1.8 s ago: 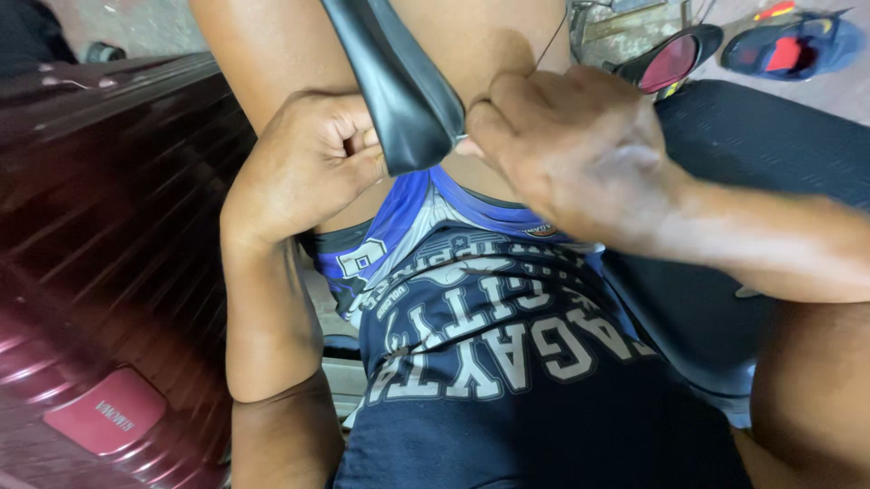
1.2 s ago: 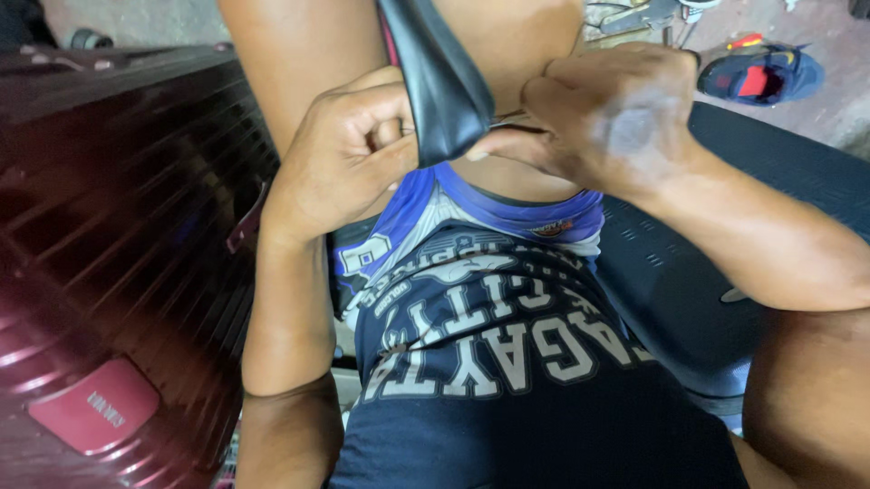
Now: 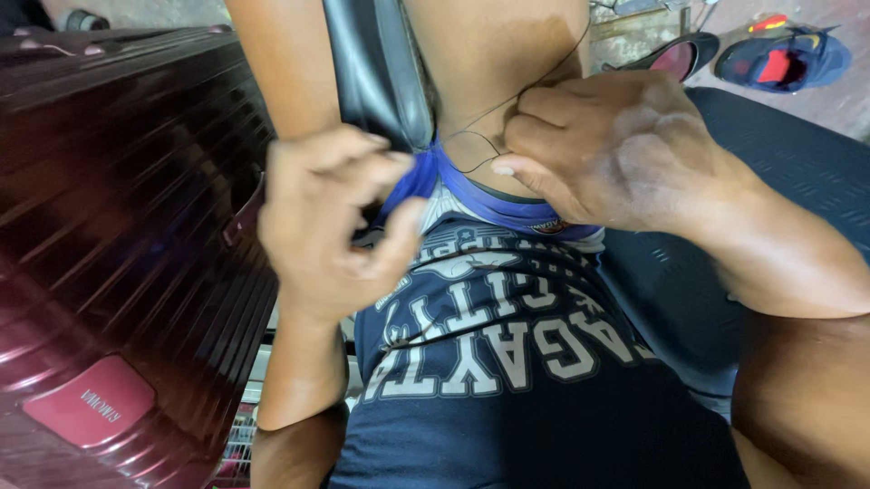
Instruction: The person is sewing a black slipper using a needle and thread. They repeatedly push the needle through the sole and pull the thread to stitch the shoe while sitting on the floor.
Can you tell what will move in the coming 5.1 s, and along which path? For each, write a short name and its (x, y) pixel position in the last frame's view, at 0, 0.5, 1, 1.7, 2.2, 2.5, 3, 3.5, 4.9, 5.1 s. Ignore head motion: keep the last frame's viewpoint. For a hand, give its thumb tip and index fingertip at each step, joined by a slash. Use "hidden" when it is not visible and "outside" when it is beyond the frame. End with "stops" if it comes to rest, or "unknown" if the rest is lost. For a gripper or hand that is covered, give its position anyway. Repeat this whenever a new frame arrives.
black slipper with red lining: (381, 71) (381, 71) (381, 71) (381, 71) (381, 71) (404, 79) (431, 68) (441, 69) (414, 65) (407, 63)
yellow-handled stitching needle: (498, 155) (479, 174) (459, 194) (463, 190) (465, 187) (524, 147) (525, 116) (547, 111) (547, 94) (498, 115)
black thread: (473, 132) (514, 118) (566, 102) (507, 67) (505, 51) (518, 45) (545, 36) (581, 18) (576, 8) (573, 40)
left hand: (419, 193)/(397, 166) (379, 157)/(359, 139) (471, 200)/(414, 93) (487, 212)/(380, 91) (462, 204)/(364, 90) (373, 122)/(382, 101) (381, 108)/(332, 145) (392, 126)/(380, 83) (434, 136)/(440, 115) (440, 137)/(433, 123)
right hand: (505, 165)/(537, 149) (456, 179)/(472, 120) (441, 207)/(458, 184) (493, 135)/(476, 93) (490, 186)/(463, 119) (477, 182)/(480, 74) (476, 149)/(470, 54) (485, 144)/(482, 47) (513, 108)/(517, 133) (446, 111)/(478, 129)

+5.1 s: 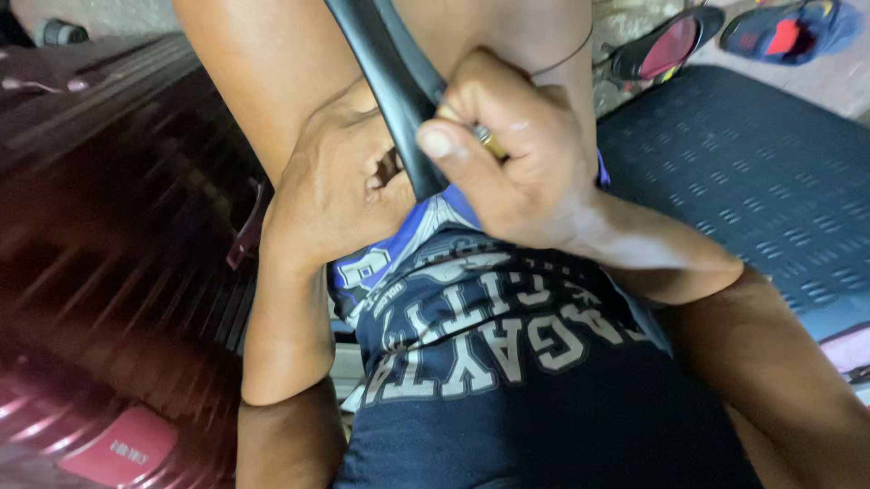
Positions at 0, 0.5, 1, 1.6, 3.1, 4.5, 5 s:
black slipper with red lining: (394, 84) (399, 103) (394, 103) (415, 104) (421, 111) (408, 92) (362, 92)
yellow-handled stitching needle: (487, 139) (475, 150) (464, 160) (473, 146) (530, 147) (504, 142) (527, 125)
black thread: (560, 61) hidden hidden (575, 100) (289, 189) hidden (472, 140)
left hand: (430, 158)/(422, 144) (421, 168)/(407, 142) (419, 135)/(401, 122) (397, 120)/(404, 125) (281, 159)/(317, 185) (413, 160)/(420, 167) (336, 155)/(324, 132)
right hand: (435, 136)/(467, 151) (603, 60)/(563, 72) (516, 168)/(484, 152) (527, 184)/(494, 149) (486, 147)/(502, 150) (486, 166)/(548, 134) (519, 152)/(596, 122)

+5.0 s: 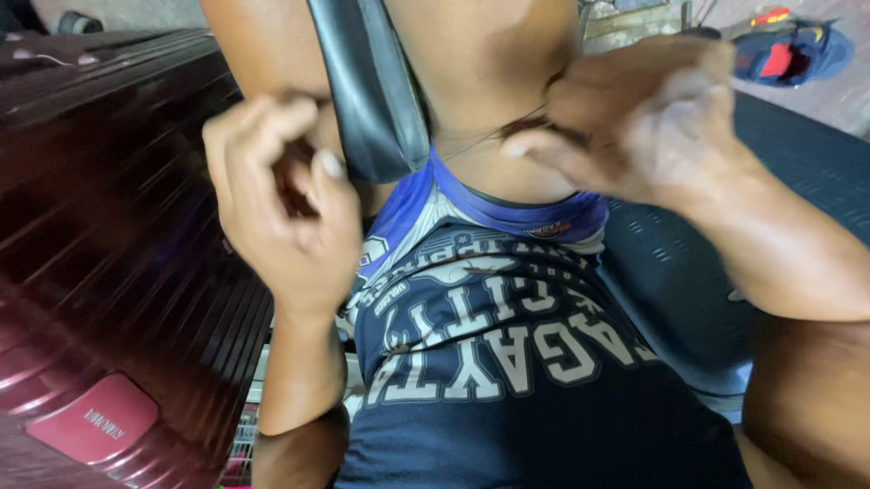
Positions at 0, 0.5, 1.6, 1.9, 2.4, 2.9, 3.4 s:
black slipper with red lining: (370, 88) (370, 88) (370, 88) (370, 88) (399, 85) (407, 87) (415, 91)
yellow-handled stitching needle: (530, 121) (475, 174) hidden hidden (495, 160) (504, 156) (525, 146)
black thread: (476, 137) (440, 193) (485, 77) (499, 76) (514, 48) (504, 101) (507, 103)
left hand: (339, 146)/(327, 122) (418, 165)/(404, 158) (479, 228)/(349, 104) (477, 217)/(345, 90) (404, 147)/(405, 119) (229, 107)/(207, 167) (424, 147)/(413, 141)
right hand: (522, 148)/(600, 118) (463, 223)/(489, 144) (781, 105)/(751, 49) (516, 179)/(489, 160) (442, 198)/(436, 108) (436, 170)/(445, 102) (478, 196)/(488, 57)

